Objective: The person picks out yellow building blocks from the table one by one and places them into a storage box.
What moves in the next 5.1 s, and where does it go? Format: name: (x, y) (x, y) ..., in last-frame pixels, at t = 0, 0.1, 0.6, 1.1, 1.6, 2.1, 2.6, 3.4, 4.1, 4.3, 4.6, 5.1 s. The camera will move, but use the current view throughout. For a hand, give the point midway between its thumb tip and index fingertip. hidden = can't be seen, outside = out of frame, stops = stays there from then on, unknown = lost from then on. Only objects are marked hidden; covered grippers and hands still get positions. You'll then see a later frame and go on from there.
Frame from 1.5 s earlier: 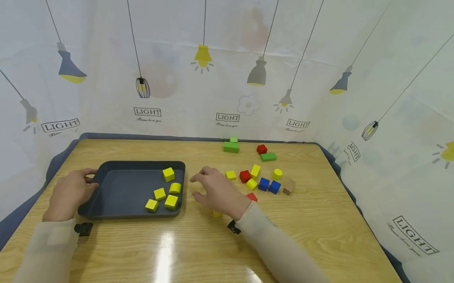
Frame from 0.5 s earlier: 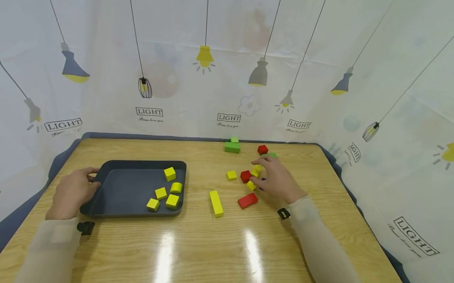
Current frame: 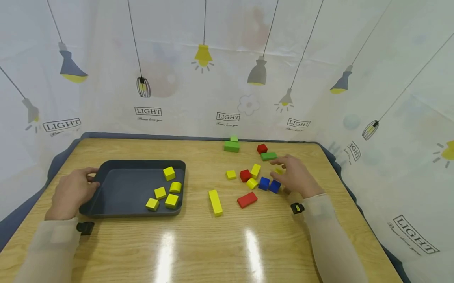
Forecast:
yellow cylinder block: (279, 171) (279, 171) (278, 172) (278, 172) (278, 172) (277, 169) (270, 167) (243, 168) (208, 173) (197, 173) (183, 170) (178, 174)
right hand: (268, 167) (269, 169) (271, 171) (271, 171) (271, 171) (271, 168) (264, 166) (237, 168) (206, 174) (195, 173) (182, 171) (176, 172)

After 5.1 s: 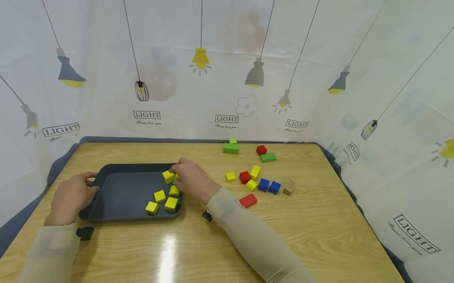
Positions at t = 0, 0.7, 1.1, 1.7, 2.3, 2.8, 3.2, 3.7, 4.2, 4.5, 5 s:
right hand: (175, 175) (183, 176) (192, 176) (214, 172) (241, 170) (249, 170) stops

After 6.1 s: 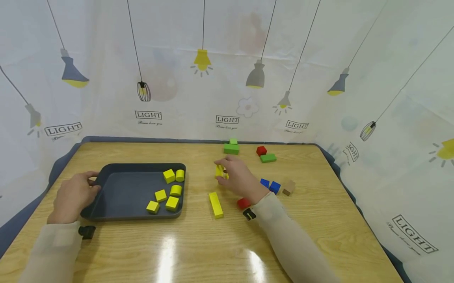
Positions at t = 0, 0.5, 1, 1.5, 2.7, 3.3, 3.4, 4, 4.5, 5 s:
medium yellow rectangular block: (219, 171) (188, 177) (165, 183) (150, 190) stops
right hand: (216, 170) (187, 176) (165, 181) (151, 188) (177, 181) (200, 173) (204, 173) (223, 174) (225, 178) (226, 179)

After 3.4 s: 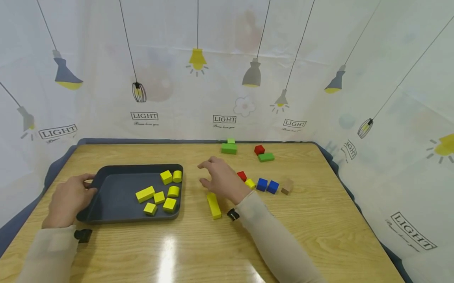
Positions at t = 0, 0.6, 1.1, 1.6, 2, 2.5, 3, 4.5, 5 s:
small flat yellow block: (227, 176) (227, 176) (226, 178) (226, 179) (225, 179) (223, 178) (214, 175) (127, 208) (128, 212)
right hand: (201, 173) (221, 174) (223, 178) (224, 179) (223, 180) (220, 178) (212, 175) (133, 204) (134, 204)

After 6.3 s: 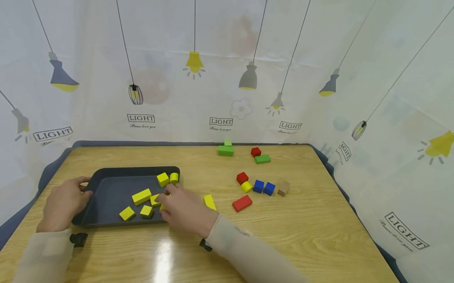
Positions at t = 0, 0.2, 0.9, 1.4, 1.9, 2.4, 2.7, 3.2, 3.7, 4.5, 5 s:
long yellow rectangular block: (210, 203) (210, 203) (210, 203) (211, 204) (213, 203) (212, 203) (212, 202) (211, 202) (202, 192) (161, 177) (150, 181)
right hand: (164, 204) (172, 201) (204, 200) (210, 202) (214, 201) (214, 201) (215, 201) (214, 201) (205, 192) (168, 177) (157, 180)

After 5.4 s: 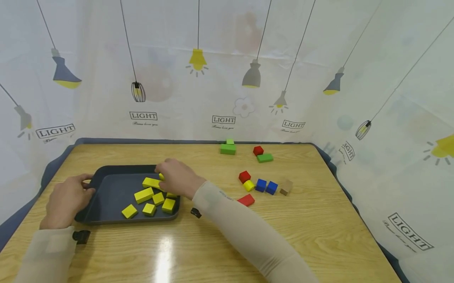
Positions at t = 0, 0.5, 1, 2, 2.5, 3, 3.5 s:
right hand: (162, 177) (171, 178) (187, 180) (227, 184) (240, 183) (243, 185) (244, 186)

